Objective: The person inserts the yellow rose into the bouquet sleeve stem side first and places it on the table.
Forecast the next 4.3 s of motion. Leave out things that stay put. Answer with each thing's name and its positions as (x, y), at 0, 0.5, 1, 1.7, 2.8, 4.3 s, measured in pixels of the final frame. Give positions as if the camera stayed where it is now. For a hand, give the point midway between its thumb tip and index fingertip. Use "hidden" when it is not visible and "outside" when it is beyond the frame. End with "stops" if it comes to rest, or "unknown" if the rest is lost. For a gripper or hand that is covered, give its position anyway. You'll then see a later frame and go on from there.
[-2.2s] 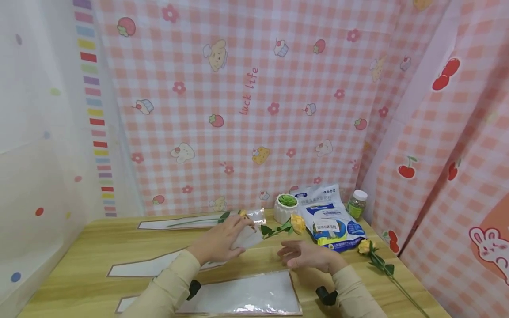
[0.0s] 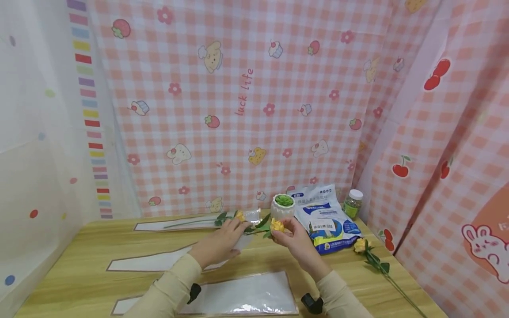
yellow rose: (256, 231) (258, 231) (256, 235) (256, 237) (259, 232) (251, 242)
clear bouquet sleeve: (181, 258) (178, 264) (173, 270) (172, 271) (177, 259) (185, 266)
left hand: (245, 235) (249, 237) (248, 235) (233, 244) (224, 246) (228, 236)
right hand: (273, 223) (273, 221) (274, 222) (276, 227) (281, 224) (270, 234)

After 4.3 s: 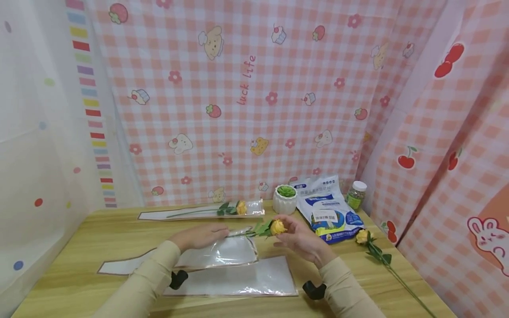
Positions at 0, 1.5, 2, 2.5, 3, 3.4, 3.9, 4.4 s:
yellow rose: (252, 233) (237, 233) (234, 237) (228, 239) (226, 241) (220, 238) (216, 237) (215, 236)
clear bouquet sleeve: (187, 255) (187, 247) (189, 244) (192, 244) (191, 240) (197, 240) (194, 238) (194, 236)
left hand: (230, 227) (231, 232) (234, 229) (235, 228) (233, 231) (210, 232) (195, 232) (186, 233)
right hand: (271, 225) (263, 221) (261, 222) (258, 220) (254, 236) (259, 230) (256, 230) (268, 230)

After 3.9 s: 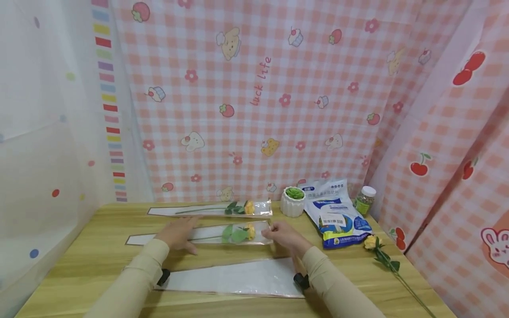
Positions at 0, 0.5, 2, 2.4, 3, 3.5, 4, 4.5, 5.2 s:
clear bouquet sleeve: (224, 278) (224, 278) (220, 275) (221, 274) (216, 271) (208, 268) (200, 269) (193, 274) (192, 268)
left hand: (203, 230) (195, 230) (188, 278) (189, 278) (184, 277) (217, 260) (247, 263) (261, 272) (253, 270)
right hand: (264, 230) (276, 230) (287, 238) (284, 235) (272, 253) (265, 251) (261, 252) (258, 254) (256, 257)

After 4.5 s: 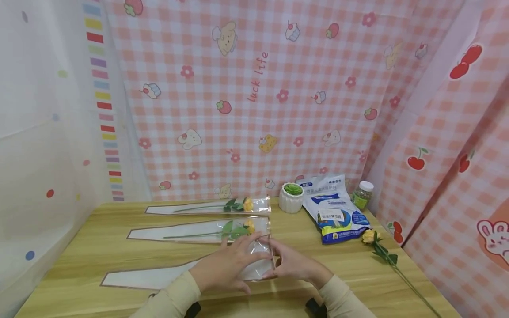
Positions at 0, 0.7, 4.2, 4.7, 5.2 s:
yellow rose: (394, 266) (394, 266) hidden (392, 246) (393, 238)
clear bouquet sleeve: (192, 272) (192, 266) (183, 273) stops
left hand: (261, 269) (253, 267) (248, 267) stops

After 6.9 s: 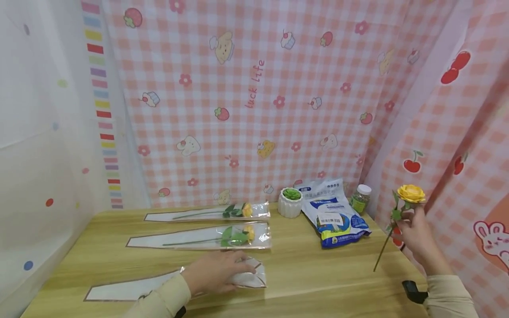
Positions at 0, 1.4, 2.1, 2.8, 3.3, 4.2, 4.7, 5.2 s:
yellow rose: (393, 227) (393, 220) (384, 216) (370, 213) (360, 212) (347, 210) (339, 211) (336, 212)
clear bouquet sleeve: (181, 281) (180, 279) (181, 277) (181, 277) (180, 277) (185, 274) (186, 274) (191, 273)
left hand: (247, 274) (247, 272) (247, 268) (248, 268) (247, 267) (250, 265) (251, 263) (256, 262)
right hand: (394, 207) (396, 202) (391, 201) (378, 197) (369, 196) (355, 193) (349, 192) (347, 193)

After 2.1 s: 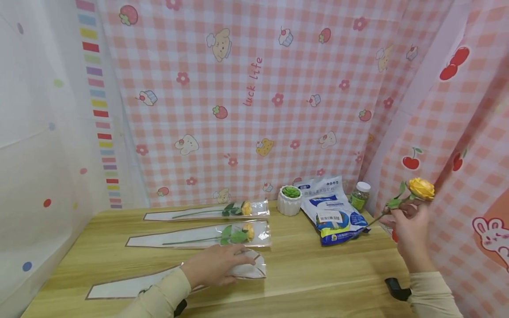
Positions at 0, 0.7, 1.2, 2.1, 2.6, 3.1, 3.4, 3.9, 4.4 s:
yellow rose: (383, 214) (370, 211) (359, 210) (346, 208) (338, 209) (335, 210) (331, 211) (324, 213) (314, 218)
clear bouquet sleeve: (181, 276) (181, 276) (180, 277) (184, 273) (185, 273) (191, 272) (192, 271) stops
left hand: (247, 267) (247, 266) (247, 266) (250, 263) (251, 262) (256, 261) (258, 260) stops
right hand: (390, 198) (377, 195) (368, 193) (354, 191) (348, 190) (346, 191) (343, 192) (334, 196) (325, 200)

